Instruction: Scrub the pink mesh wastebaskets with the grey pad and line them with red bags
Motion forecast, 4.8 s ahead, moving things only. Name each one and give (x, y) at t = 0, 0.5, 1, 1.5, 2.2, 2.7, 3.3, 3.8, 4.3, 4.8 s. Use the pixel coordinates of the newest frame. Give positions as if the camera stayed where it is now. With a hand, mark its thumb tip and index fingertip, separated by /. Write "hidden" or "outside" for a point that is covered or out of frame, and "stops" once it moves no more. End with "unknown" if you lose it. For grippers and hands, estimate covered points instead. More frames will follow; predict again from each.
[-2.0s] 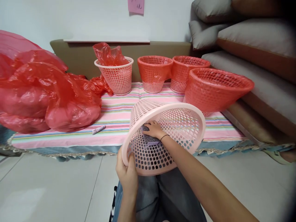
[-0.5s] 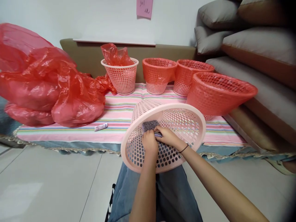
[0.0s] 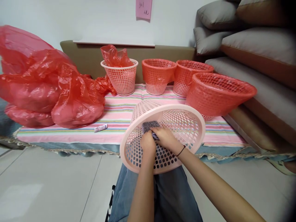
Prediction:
grey scrubbing pad with purple trim: (151, 129) (148, 127) (146, 128) (149, 138) (172, 141) (149, 132) (147, 126) (148, 149) (159, 174) (152, 130)
left hand: (155, 134)/(151, 133) (148, 141)/(150, 133) (129, 145)/(125, 136) (127, 144)/(124, 140) (131, 146)/(128, 137) (136, 146)/(135, 133) (134, 145)/(123, 137) (130, 146)/(121, 139) (132, 148)/(127, 136) (136, 149)/(133, 135)
right hand: (156, 135)/(151, 130) (146, 135)/(148, 132) (144, 132)/(145, 129) (155, 149)/(145, 141) (173, 146)/(166, 128) (150, 138)/(143, 132) (143, 130)/(143, 127) (156, 162)/(144, 149) (159, 181)/(152, 165) (154, 135)/(147, 128)

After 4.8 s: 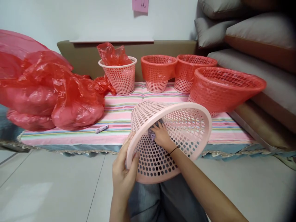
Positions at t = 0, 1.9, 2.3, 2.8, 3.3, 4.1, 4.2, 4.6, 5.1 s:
pink mesh wastebasket: (166, 138) (165, 137) (164, 135) (165, 135) (169, 136) (176, 132) (175, 131) (177, 132) (171, 124)
grey scrubbing pad with purple trim: (154, 129) (148, 134) (151, 148) (173, 178) (155, 127) (163, 158) (170, 173) (178, 127) (151, 116)
left hand: (137, 152)/(134, 138) (130, 151)/(124, 142) (128, 149)/(123, 141) (132, 149)/(126, 138) (141, 149)/(132, 137) (147, 150)/(136, 141) (146, 149)/(135, 140) (149, 133)/(142, 120) (146, 120)/(140, 112)
right hand: (156, 135)/(149, 128) (150, 136)/(143, 127) (160, 159)/(146, 147) (177, 181)/(164, 164) (155, 134)/(151, 126) (167, 167)/(157, 155) (175, 181)/(164, 167) (179, 128)/(171, 117) (146, 130)/(145, 115)

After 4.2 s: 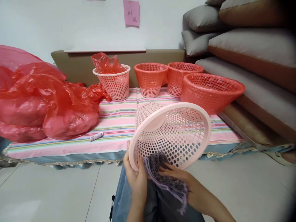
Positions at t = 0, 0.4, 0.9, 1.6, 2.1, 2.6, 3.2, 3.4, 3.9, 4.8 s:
pink mesh wastebasket: (167, 136) (168, 136) (162, 129) (158, 127) (157, 125) (159, 124) (159, 126) (161, 127) (158, 126) (161, 129)
grey scrubbing pad with purple trim: (164, 178) (169, 131) (146, 121) (146, 119) (149, 120) (145, 121) (148, 120) (150, 122) (143, 122) hidden
left hand: (141, 155)/(130, 147) (142, 139)/(136, 127) (138, 127)/(133, 118) (130, 120)/(124, 113) (128, 122)/(121, 115) (131, 127)/(125, 117) (132, 132)/(124, 123) (133, 133)/(127, 125) (131, 135)/(125, 127) (132, 136)/(125, 127)
right hand: (169, 185)/(159, 172) (170, 133)/(163, 122) (142, 135)/(140, 121) (143, 126)/(137, 117) (142, 121)/(147, 112) (143, 127)/(134, 123) (139, 120)/(143, 116) (138, 120)/(142, 116) (142, 129)/(136, 124) unknown

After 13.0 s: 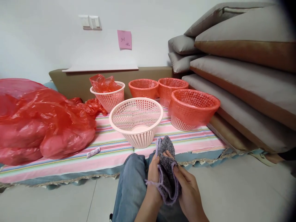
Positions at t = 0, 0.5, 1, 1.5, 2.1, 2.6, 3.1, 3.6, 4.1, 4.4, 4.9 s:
grey scrubbing pad with purple trim: (166, 170) (166, 162) (161, 172) (159, 174) (169, 172) (161, 165) (170, 176) (166, 186) (155, 190) (156, 170) (148, 169)
left hand: (161, 154)/(166, 152) (150, 153)/(151, 145) (144, 162)/(142, 153) (150, 176)/(139, 164) (159, 177)/(156, 163) (158, 164)/(158, 163) (163, 170)/(160, 159) (161, 178)/(159, 165) (139, 169)/(142, 168) (118, 175)/(136, 158) (138, 186)/(140, 188)
right hand: (173, 166)/(167, 154) (186, 167)/(178, 157) (167, 166)/(169, 156) (172, 169)/(171, 166) (181, 164)/(181, 157) (161, 177)/(156, 163) (174, 169)/(176, 154) (171, 168)/(171, 163) (177, 188)/(169, 166) (169, 172)/(167, 161) (170, 173)/(171, 159)

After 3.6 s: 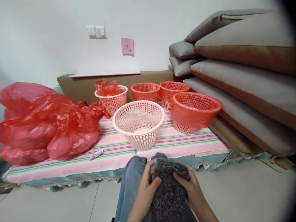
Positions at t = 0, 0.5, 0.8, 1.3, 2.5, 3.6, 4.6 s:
grey scrubbing pad with purple trim: (168, 187) (157, 190) (158, 171) (150, 169) (154, 172) (158, 126) (159, 123)
left hand: (163, 179)/(161, 166) (141, 169)/(144, 169) (121, 174)/(138, 158) (140, 185)/(142, 187) (148, 174)/(153, 173) (146, 130)/(144, 134) (145, 137)/(138, 138)
right hand: (173, 169)/(172, 165) (178, 188)/(171, 167) (171, 173)/(169, 163) (172, 174)/(172, 160) (166, 174)/(157, 157) (162, 143)/(158, 128) (157, 120)/(155, 123)

